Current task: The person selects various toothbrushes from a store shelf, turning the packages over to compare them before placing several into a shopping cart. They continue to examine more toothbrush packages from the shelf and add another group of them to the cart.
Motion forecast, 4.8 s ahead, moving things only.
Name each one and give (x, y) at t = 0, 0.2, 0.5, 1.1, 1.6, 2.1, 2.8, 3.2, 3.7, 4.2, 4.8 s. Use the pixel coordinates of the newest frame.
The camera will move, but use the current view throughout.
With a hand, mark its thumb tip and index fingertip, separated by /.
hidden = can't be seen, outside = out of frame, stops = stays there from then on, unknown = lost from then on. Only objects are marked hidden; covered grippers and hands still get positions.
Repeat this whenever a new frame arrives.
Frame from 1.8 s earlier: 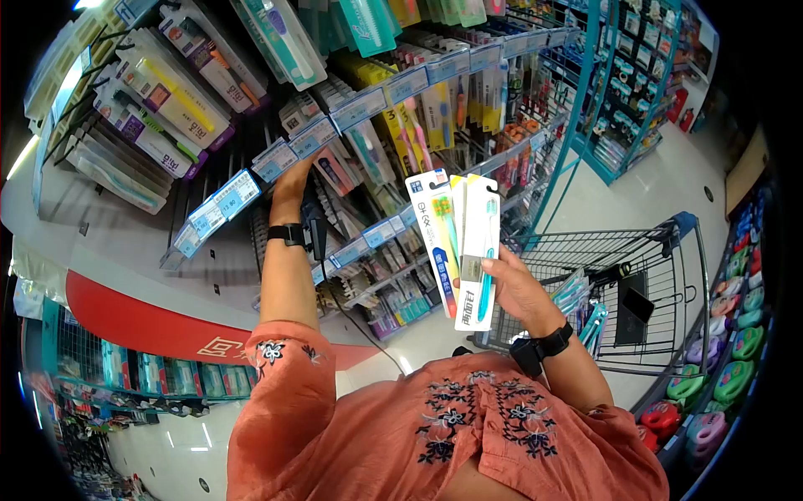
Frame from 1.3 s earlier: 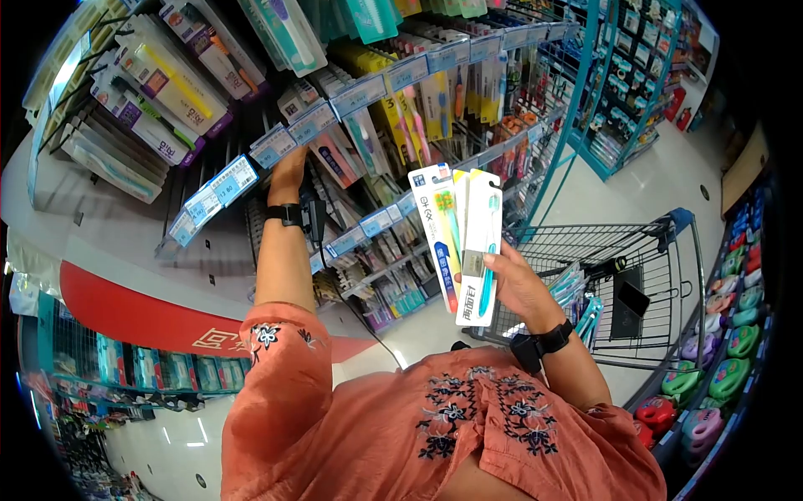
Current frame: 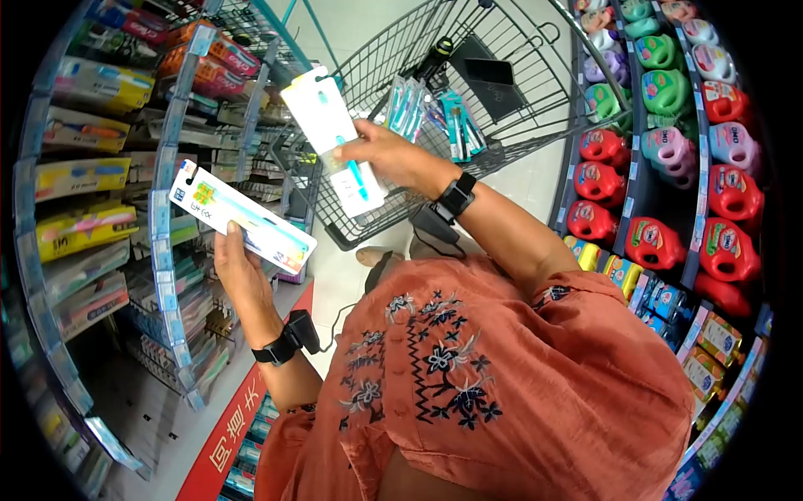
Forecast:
multicolor toothbrush pack with blue label: (243, 218) (274, 196) (299, 173) (323, 172) (327, 171) (332, 164) (349, 153) (363, 144) stops
bunch of white and yellow toothbrush packs: (334, 142) (384, 123) (400, 112) (393, 119) (390, 114) stops
left hand: (232, 226)/(239, 214) (261, 200)/(269, 193) (292, 176)/(299, 172) (315, 173)/(322, 173) (317, 172)/(324, 170) (325, 165)/(335, 166) (343, 168)/(334, 171) (344, 183)/(339, 184) (312, 195)/(307, 193) (150, 329)/(149, 314) (85, 313)/(77, 311)
right hand: (336, 151)/(332, 136) (380, 125)/(382, 118) (398, 119)/(407, 106) (392, 116)/(394, 107) (389, 109)/(397, 100) (387, 98)/(391, 95) (358, 149)/(361, 151) (372, 146)/(373, 148) (370, 147)/(372, 144) (275, 183)/(277, 190) (145, 340)/(129, 310)

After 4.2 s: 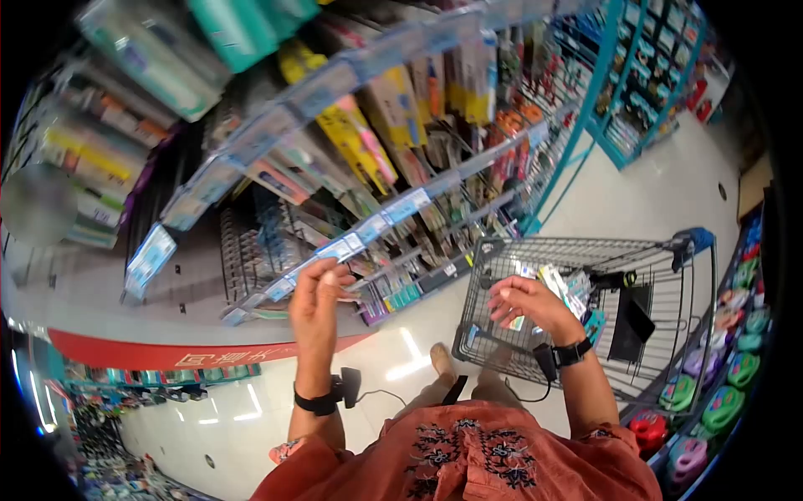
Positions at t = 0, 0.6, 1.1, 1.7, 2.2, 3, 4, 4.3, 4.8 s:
stack of white packs of pink and blue toothbrushes: (272, 175) (272, 175) (272, 175) (277, 196) (274, 208) (274, 228) (336, 271) (421, 280) (514, 299)
left hand: (329, 273)/(334, 260) (246, 162)/(238, 150) (257, 164)/(238, 140) (227, 157)/(247, 143) (223, 178)/(247, 160) (231, 210)/(237, 184) (283, 261)/(318, 233) (430, 295)/(414, 265) (524, 302)/(516, 294)
right hand: (505, 292)/(495, 292) (318, 275)/(321, 236) (275, 242)/(290, 188) (273, 219)/(298, 188) (273, 238)/(290, 189) (285, 271)/(303, 215) (354, 319)/(356, 273) (425, 325)/(430, 285) (507, 315)/(504, 305)

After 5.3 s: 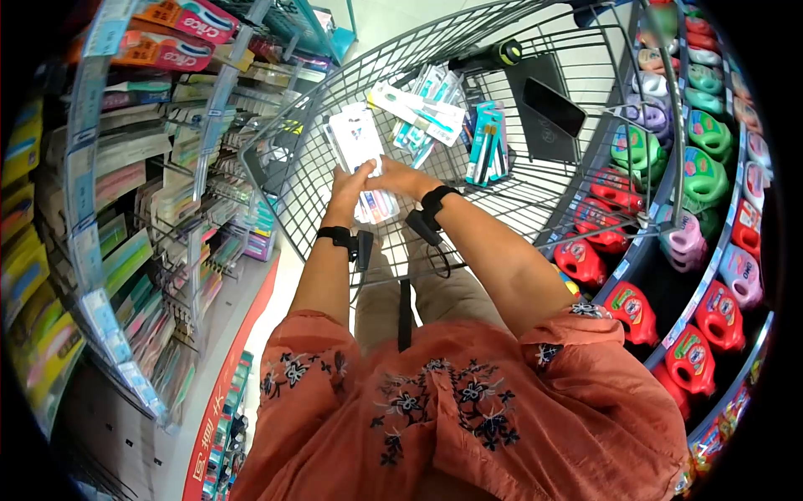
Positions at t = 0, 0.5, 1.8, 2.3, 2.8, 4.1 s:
stack of white packs of pink and blue toothbrushes: (363, 162) (359, 152) (355, 155) (345, 161) stops
left hand: (372, 162)/(354, 164) (366, 159)/(344, 160) (363, 171)/(334, 167) (363, 177)/(351, 178) (316, 288)/(316, 258) (53, 402)/(50, 382)
right hand: (361, 187)/(366, 162) (360, 172)/(370, 153) (370, 180)/(388, 158) (362, 175)/(379, 176) (328, 242)/(330, 233) (162, 482)/(123, 451)

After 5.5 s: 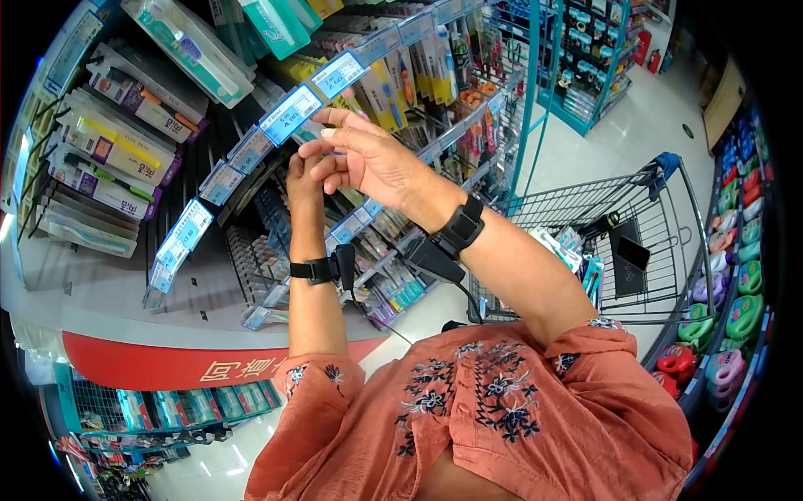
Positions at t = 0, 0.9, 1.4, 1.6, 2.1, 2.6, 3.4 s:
slim teal toothbrush pack with purple label: (321, 146) (321, 146) (324, 145) (323, 146) (326, 177) (360, 201) (402, 206)
left hand: (313, 145)/(320, 148) (315, 147)/(318, 149) (312, 150)/(318, 152) (312, 151)/(317, 152) (310, 174)/(317, 173) (346, 194)/(360, 187) (397, 181)/(417, 169)
right hand: (332, 129)/(319, 119) (350, 157)/(348, 141) (346, 170)/(351, 143) (341, 168)/(345, 146) (344, 179)/(345, 182) (383, 211)/(385, 219) (453, 259)/(445, 259)

